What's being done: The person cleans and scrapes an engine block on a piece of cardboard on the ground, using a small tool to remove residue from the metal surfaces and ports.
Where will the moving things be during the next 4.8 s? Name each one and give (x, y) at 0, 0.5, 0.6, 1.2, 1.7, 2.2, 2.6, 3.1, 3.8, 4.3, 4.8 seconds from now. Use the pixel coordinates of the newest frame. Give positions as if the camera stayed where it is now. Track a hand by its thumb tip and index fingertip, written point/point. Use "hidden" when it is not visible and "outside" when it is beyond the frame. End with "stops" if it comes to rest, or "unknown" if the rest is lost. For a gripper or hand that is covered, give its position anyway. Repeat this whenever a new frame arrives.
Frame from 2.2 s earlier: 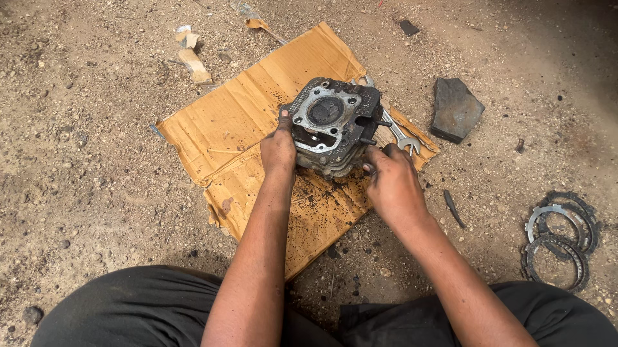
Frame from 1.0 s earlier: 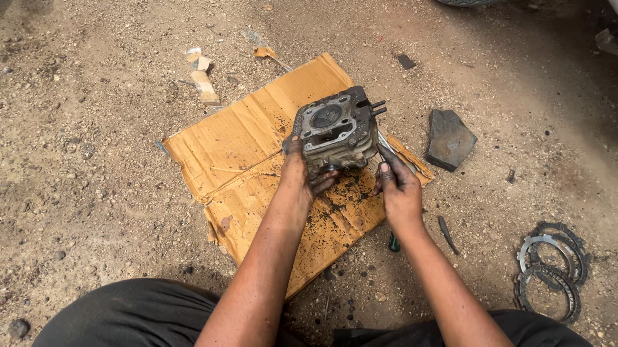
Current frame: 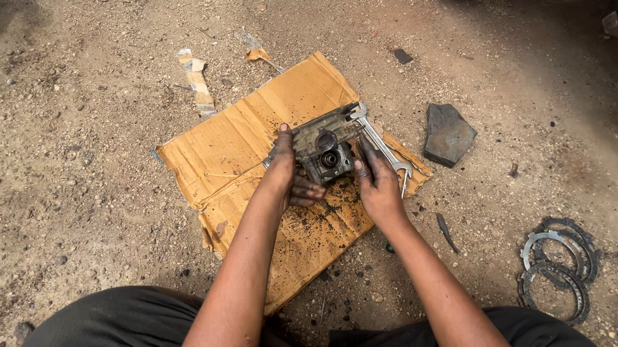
greasy finned engine cylinder head: (322, 147) (311, 148) (314, 150) (320, 149) (322, 148) (327, 159) (328, 159) (326, 159) stops
small flat metal scraper blade: (362, 147) (388, 145) (388, 146) (350, 159) (354, 160) (370, 152) (366, 163) (366, 162) (359, 166) (348, 172) (349, 167)
left hand: (280, 135)/(288, 156) (298, 175)/(279, 127) (296, 176)/(284, 128) (328, 182)/(298, 134) (345, 190)/(306, 138) (366, 194)/(309, 144) (366, 194)/(313, 147) (360, 188)/(312, 147) (355, 192)/(311, 141) (328, 195)/(316, 142) (319, 176)/(321, 158)
right hand: (357, 167)/(361, 142) (388, 156)/(382, 148) (387, 154)/(378, 153) (362, 178)/(355, 159) (371, 180)/(360, 159) (393, 173)/(379, 152) (380, 186)/(367, 161) (373, 175)/(381, 151) (371, 190)/(356, 168) (360, 201)/(348, 176) (358, 196)/(351, 173)

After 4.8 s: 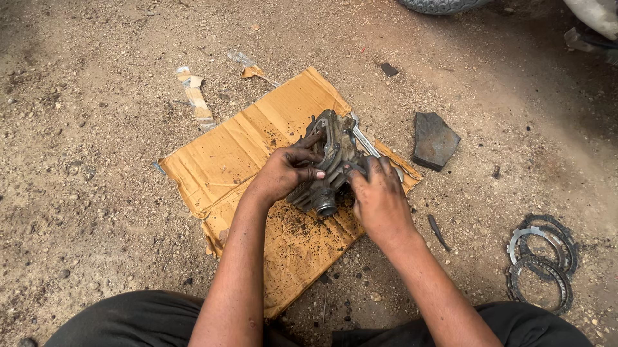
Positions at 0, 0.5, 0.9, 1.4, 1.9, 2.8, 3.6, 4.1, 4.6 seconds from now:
greasy finned engine cylinder head: (325, 159) (324, 158) (323, 156) (328, 155) (327, 153) (332, 148) (343, 140) (339, 136) (331, 184)
small flat metal scraper blade: (351, 168) (349, 182) (341, 184) (369, 207) (345, 181) (355, 170) hidden hidden (367, 155)
left hand: (323, 177)/(324, 160) (327, 168)/(315, 153) (326, 167)/(322, 152) (328, 163)/(326, 150) (327, 161)/(325, 144) (333, 147)/(331, 134) (329, 149)/(316, 138) (330, 148)/(316, 137) (286, 129)/(299, 175)
right hand: (361, 195)/(353, 174) (362, 191)/(355, 177) (354, 197)/(352, 184) (385, 210)/(381, 215) (362, 201)/(356, 190) (367, 186)/(369, 165) (343, 170)/(362, 148) (342, 165)/(356, 144) (352, 156)/(357, 160)

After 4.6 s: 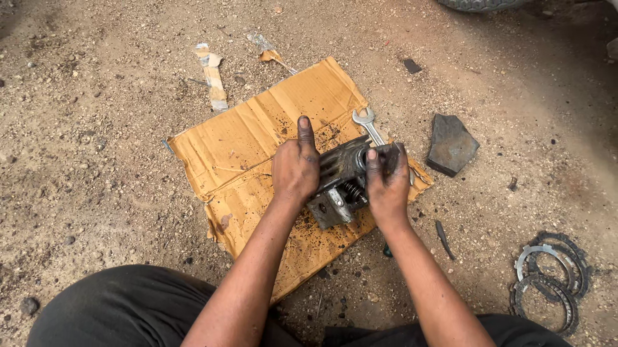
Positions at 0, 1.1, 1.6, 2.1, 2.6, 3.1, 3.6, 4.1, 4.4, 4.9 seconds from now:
greasy finned engine cylinder head: (344, 180) (329, 160) (332, 159) (333, 158) (333, 158) (333, 161) (334, 161) (333, 160) (333, 161) (330, 165)
small flat metal scraper blade: (384, 154) (388, 162) (371, 204) (380, 194) (376, 197) (389, 204) (402, 211) (381, 183) (374, 201) (380, 190)
left hand: (305, 119)/(311, 167) (343, 129)/(336, 138) (356, 129)/(345, 139) (384, 176)/(367, 147) (383, 168)/(366, 139) (388, 166)/(368, 137) (386, 159)/(368, 132) (374, 151)/(364, 128) (376, 151)/(366, 118) (376, 156)/(363, 126)
right hand: (369, 154)/(372, 158) (398, 170)/(399, 158) (380, 208)/(384, 198) (371, 193)/(375, 193) (370, 201)/(374, 201) (305, 229)/(301, 230) (407, 212)/(401, 221) (375, 188)/(382, 182) (370, 201)/(372, 197) (380, 193)/(383, 199)

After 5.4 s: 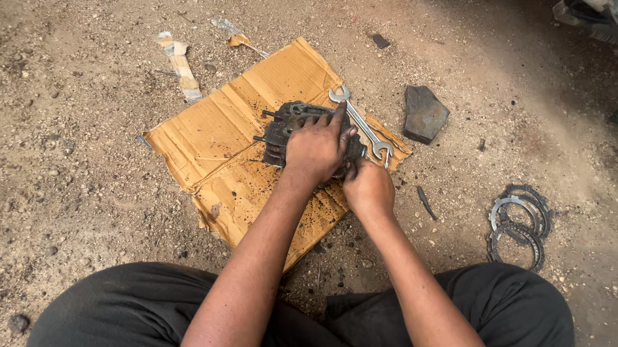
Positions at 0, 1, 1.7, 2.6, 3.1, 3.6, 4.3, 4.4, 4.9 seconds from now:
greasy finned engine cylinder head: (309, 141) (310, 141) (322, 151) (320, 150) (321, 147) (322, 145) (321, 140) (321, 142) (334, 141)
small flat metal scraper blade: (350, 168) hidden (370, 177) (363, 167) (300, 227) (358, 166) (358, 157) (359, 157) (376, 142)
left hand: (353, 131)/(339, 101) (354, 126)/(341, 116) (368, 175)/(355, 135) (369, 155)/(352, 131) (369, 136)/(347, 120) (342, 93)/(333, 85) (284, 102)/(300, 103) (281, 107)/(291, 107) (307, 115)/(290, 98)
right hand: (350, 168)/(349, 172) (349, 172)/(349, 174) (371, 186)/(367, 181) (364, 170)/(361, 170) (294, 219)/(298, 212) (371, 184)/(358, 170) (363, 170)/(366, 153) (363, 168)/(367, 154) (380, 155)/(380, 138)

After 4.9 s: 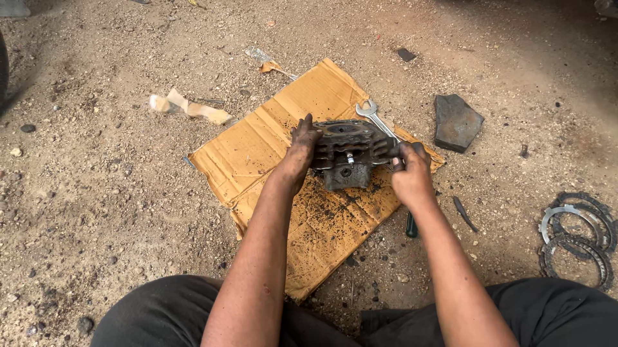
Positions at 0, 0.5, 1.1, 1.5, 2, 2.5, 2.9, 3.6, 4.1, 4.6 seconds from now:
greasy finned engine cylinder head: (350, 153) (343, 152) (339, 148) (338, 147) (338, 149) (338, 148) (340, 147) (337, 151) (334, 151) (337, 155)
small flat metal scraper blade: (395, 151) (369, 162) (343, 169) (335, 162) (343, 163) (336, 171) (340, 171) (341, 168) (332, 162) (369, 157)
left hand: (320, 130)/(306, 114) (308, 133)/(314, 124) (299, 138)/(306, 131) (300, 138)/(306, 132) (299, 140)/(305, 134) (299, 140)/(305, 134) (303, 141)/(309, 134) (300, 149)/(305, 137) stops
right hand: (400, 164)/(400, 147) (373, 172)/(370, 164) (344, 181)/(346, 171) (339, 178)/(338, 161) (349, 177)/(349, 164) (339, 189)/(337, 171) (338, 190)/(345, 174) (358, 189)/(348, 161) (348, 175)/(343, 162) (385, 171)/(383, 160)

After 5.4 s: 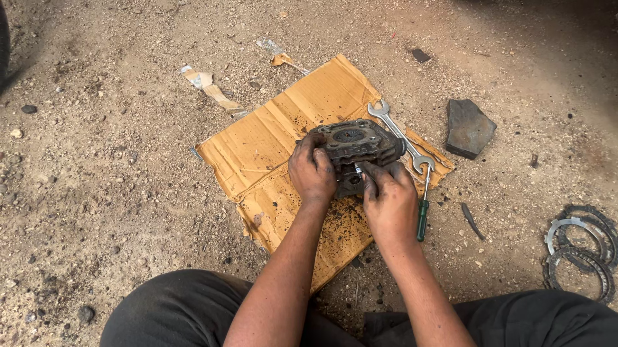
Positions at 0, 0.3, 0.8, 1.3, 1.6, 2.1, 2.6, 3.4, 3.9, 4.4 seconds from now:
small flat metal scraper blade: (363, 168) (361, 167) (360, 165) (359, 166) (358, 166) (364, 158) (357, 170) (368, 171) (367, 171) (377, 170)
left hand: (319, 150)/(321, 141) (319, 150)/(322, 141) (318, 149)/(321, 141) (318, 149)/(321, 141) (317, 149)/(320, 141) (320, 154)/(320, 145) (323, 157)/(318, 144) (330, 167)/(328, 153) stops
right hand: (367, 182)/(365, 165) (365, 181)/(364, 163) (363, 182)/(365, 164) (361, 183)/(366, 165) (364, 191)/(364, 166) (373, 184)/(369, 155) (370, 173)/(366, 166) (381, 173)/(374, 169) (383, 169)/(379, 167) (392, 172)/(385, 168)

